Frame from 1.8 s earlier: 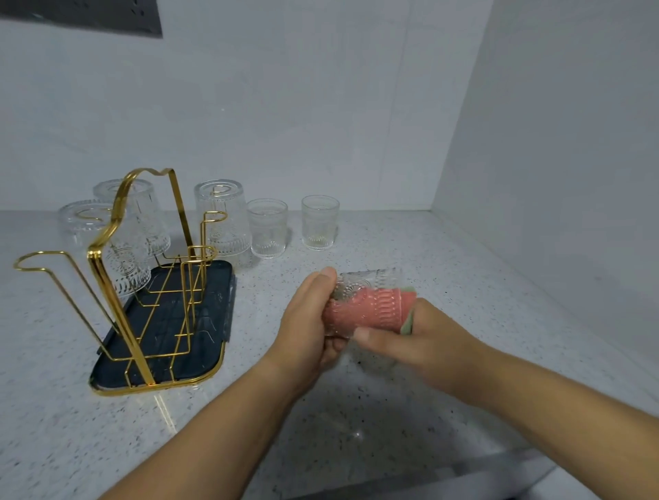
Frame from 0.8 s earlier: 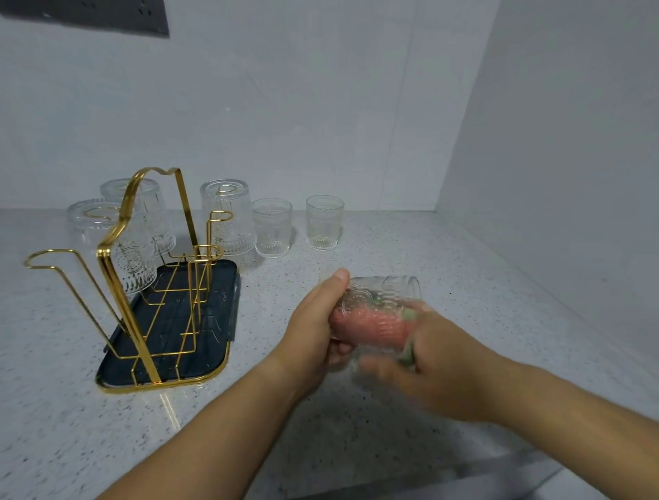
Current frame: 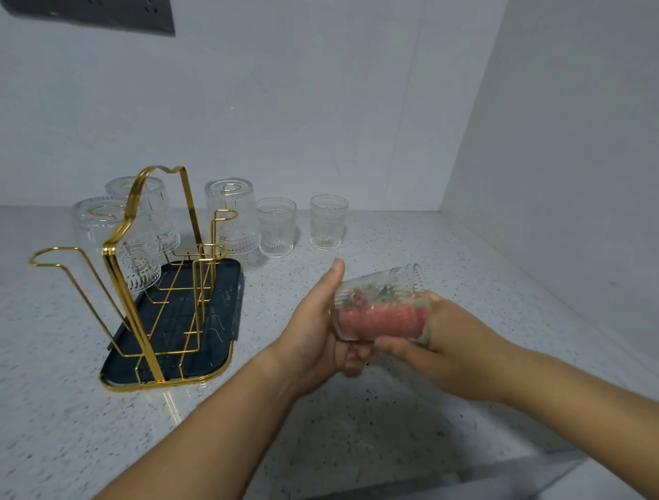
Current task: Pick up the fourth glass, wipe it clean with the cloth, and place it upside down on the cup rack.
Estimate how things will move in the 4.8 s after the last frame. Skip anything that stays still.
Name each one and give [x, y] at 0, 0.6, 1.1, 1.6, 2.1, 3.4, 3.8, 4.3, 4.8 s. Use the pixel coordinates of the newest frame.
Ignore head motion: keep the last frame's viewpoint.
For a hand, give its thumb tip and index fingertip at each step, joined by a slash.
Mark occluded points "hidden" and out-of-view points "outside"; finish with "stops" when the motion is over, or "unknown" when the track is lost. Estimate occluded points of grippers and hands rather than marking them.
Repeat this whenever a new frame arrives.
clear ribbed glass: [380, 306] [388, 333] [379, 319] [385, 315] [363, 291] [344, 282] [329, 285] [350, 302] [362, 329]
pink and green cloth: [384, 318] [388, 347] [380, 334] [400, 323] [420, 286] [407, 325] [396, 355] [392, 399] [417, 374]
left hand: [350, 262]/[392, 311] [372, 285]/[370, 328] [356, 272]/[359, 317] [381, 296]/[376, 288] [343, 258]/[380, 287] [380, 278]/[350, 254] [366, 299]/[340, 276] [400, 334]/[354, 283] [418, 374]/[363, 307]
right hand: [370, 326]/[372, 357] [379, 389]/[394, 381] [364, 366]/[353, 355] [394, 286]/[361, 318] [398, 290]/[380, 304] [437, 283]/[358, 270] [443, 294]/[350, 291] [411, 328]/[346, 318] [411, 330]/[356, 322]

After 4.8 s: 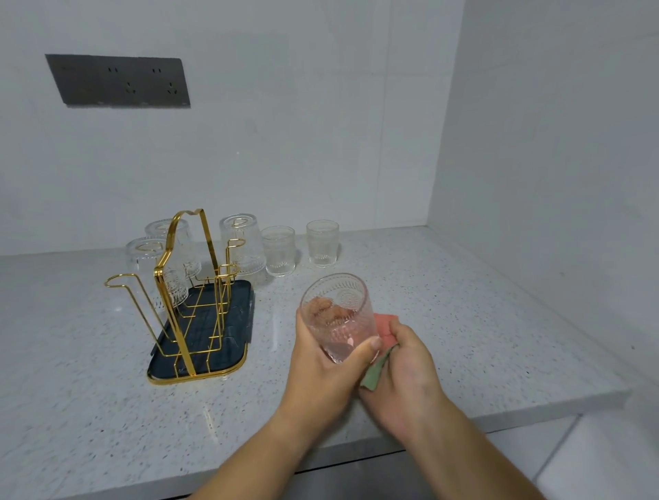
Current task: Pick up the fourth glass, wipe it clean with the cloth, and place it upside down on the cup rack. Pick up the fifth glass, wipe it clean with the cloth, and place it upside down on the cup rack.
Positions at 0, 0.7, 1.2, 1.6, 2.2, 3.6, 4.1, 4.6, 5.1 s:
clear ribbed glass: [341, 319] [319, 324] [322, 299] [313, 261] [245, 222] [239, 269] stops
pink and green cloth: [380, 345] [414, 324] [422, 343] stops
left hand: [383, 347]/[341, 303] [352, 338]/[321, 306] [348, 321]/[327, 288] [297, 267]/[257, 217] [212, 134]/[227, 180] [234, 180]/[229, 211] [240, 177]/[228, 202] [323, 218]/[320, 231] [329, 232]/[304, 236]
right hand: [381, 318]/[338, 314] [399, 343]/[414, 354] [348, 304]/[309, 312] [346, 248]/[321, 252] [229, 201]/[258, 168] [219, 258]/[243, 218] [235, 260]/[256, 220] [348, 273]/[352, 261] [329, 252]/[344, 234]

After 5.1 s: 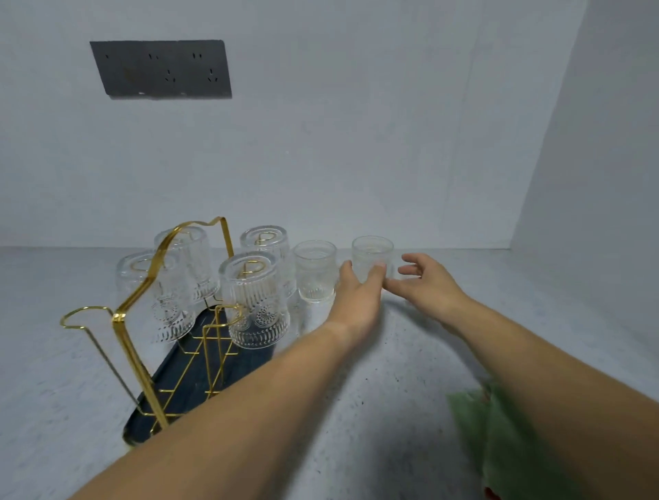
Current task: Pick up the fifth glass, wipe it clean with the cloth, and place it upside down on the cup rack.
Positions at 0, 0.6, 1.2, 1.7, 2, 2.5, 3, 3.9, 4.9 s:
clear ribbed glass: [373, 259] [378, 258] [390, 353] [361, 369] [371, 375] [356, 367] [358, 365] [339, 357] [342, 364]
pink and green cloth: [505, 443] [505, 443] [505, 443] [502, 425] [489, 401] [410, 363] [401, 363] [362, 393] [365, 372]
left hand: [381, 258]/[348, 257] [394, 247]/[365, 251] [392, 333]/[402, 326] [364, 342]/[383, 332] [369, 346]/[387, 341] [358, 331]/[391, 329] [361, 332]/[394, 327] [334, 315]/[389, 328] [332, 328]/[390, 327]
right hand: [379, 282]/[401, 257] [377, 278]/[381, 261] [405, 359]/[406, 316] [475, 488]/[483, 423] [490, 415]/[478, 428] [416, 325]/[393, 346] [397, 320]/[390, 304] [357, 379]/[401, 316] [365, 341]/[399, 290]

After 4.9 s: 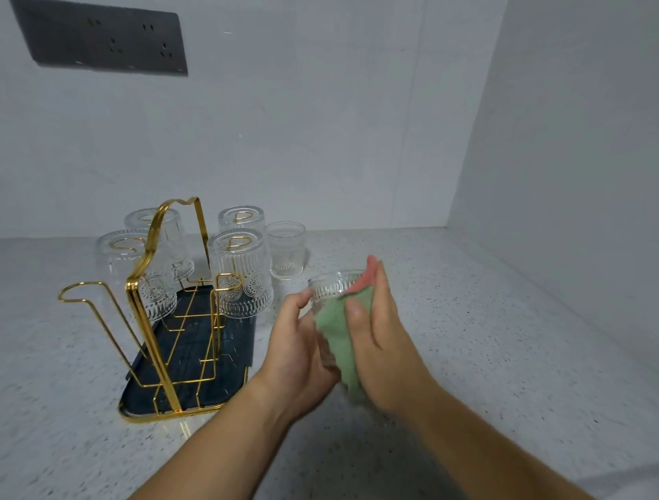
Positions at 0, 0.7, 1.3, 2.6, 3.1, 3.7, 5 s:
clear ribbed glass: [337, 312] [337, 307] [347, 313] [354, 310] [355, 311] [362, 321] [393, 329]
pink and green cloth: [345, 328] [341, 356] [352, 353] [360, 359] [380, 297] [375, 303] [397, 332]
left hand: [318, 291]/[365, 287] [321, 282]/[363, 284] [335, 288]/[367, 295] [339, 285]/[381, 301] [362, 302]/[388, 297] [367, 307]/[373, 301] [373, 314]/[375, 316]
right hand: [351, 295]/[374, 254] [342, 339]/[378, 283] [355, 338]/[380, 280] [367, 340]/[384, 284] [395, 250]/[383, 261] [380, 313]/[379, 331] [391, 310]/[364, 335]

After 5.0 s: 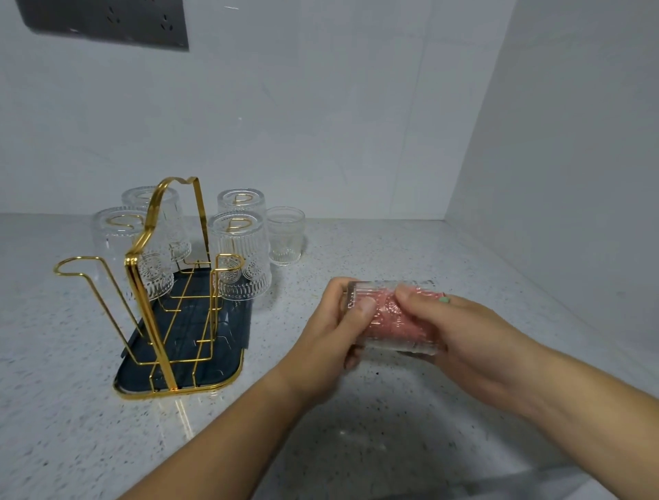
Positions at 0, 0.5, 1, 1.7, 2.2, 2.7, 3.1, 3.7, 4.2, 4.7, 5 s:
clear ribbed glass: [391, 315] [375, 325] [372, 322] [379, 323] [373, 320] [401, 318] [383, 336] [352, 290] [350, 291] [357, 300] [367, 302]
pink and green cloth: [396, 318] [367, 320] [372, 326] [379, 333] [375, 328] [407, 318] [377, 339] [428, 282] [382, 298] [387, 304] [398, 293]
left hand: [372, 300]/[373, 303] [348, 284]/[360, 327] [345, 282]/[350, 320] [355, 287]/[360, 308] [347, 280]/[362, 324] [385, 310]/[381, 290] [368, 292]/[372, 339] [326, 263]/[356, 287] [328, 266]/[366, 281] [341, 268]/[353, 291] [372, 297]/[354, 290]
right hand: [391, 296]/[362, 320] [366, 370]/[377, 370] [355, 364]/[342, 349] [358, 356]/[340, 352] [362, 362]/[343, 361] [406, 301]/[375, 330] [374, 380]/[365, 377] [415, 271]/[414, 273] [460, 264]/[380, 289] [391, 296]/[381, 305] [396, 254]/[374, 292]

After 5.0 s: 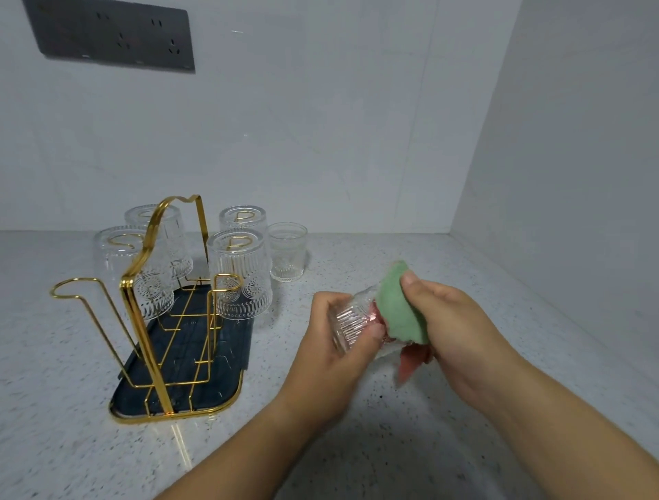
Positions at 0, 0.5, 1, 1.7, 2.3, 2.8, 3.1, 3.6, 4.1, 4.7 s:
clear ribbed glass: [369, 322] [370, 325] [376, 330] [380, 320] [412, 370] [381, 372] [381, 383] [388, 397] [329, 336] [327, 325]
pink and green cloth: [401, 313] [395, 329] [400, 319] [413, 315] [455, 353] [427, 353] [425, 371] [414, 382] [441, 354] [365, 430]
left hand: [374, 317]/[356, 310] [355, 295]/[368, 327] [359, 292]/[388, 322] [377, 304]/[389, 321] [416, 342]/[408, 349] [428, 414]/[384, 327] [391, 422]/[382, 323] [414, 448]/[395, 343] [371, 374]/[336, 307] [382, 372]/[341, 322]
right hand: [398, 273]/[375, 312] [398, 313]/[393, 343] [402, 298]/[396, 333] [423, 296]/[399, 319] [458, 310]/[434, 355] [436, 311]/[405, 355] [436, 328]/[400, 370] [413, 329]/[411, 391] [498, 317]/[420, 309] [430, 368]/[338, 348]

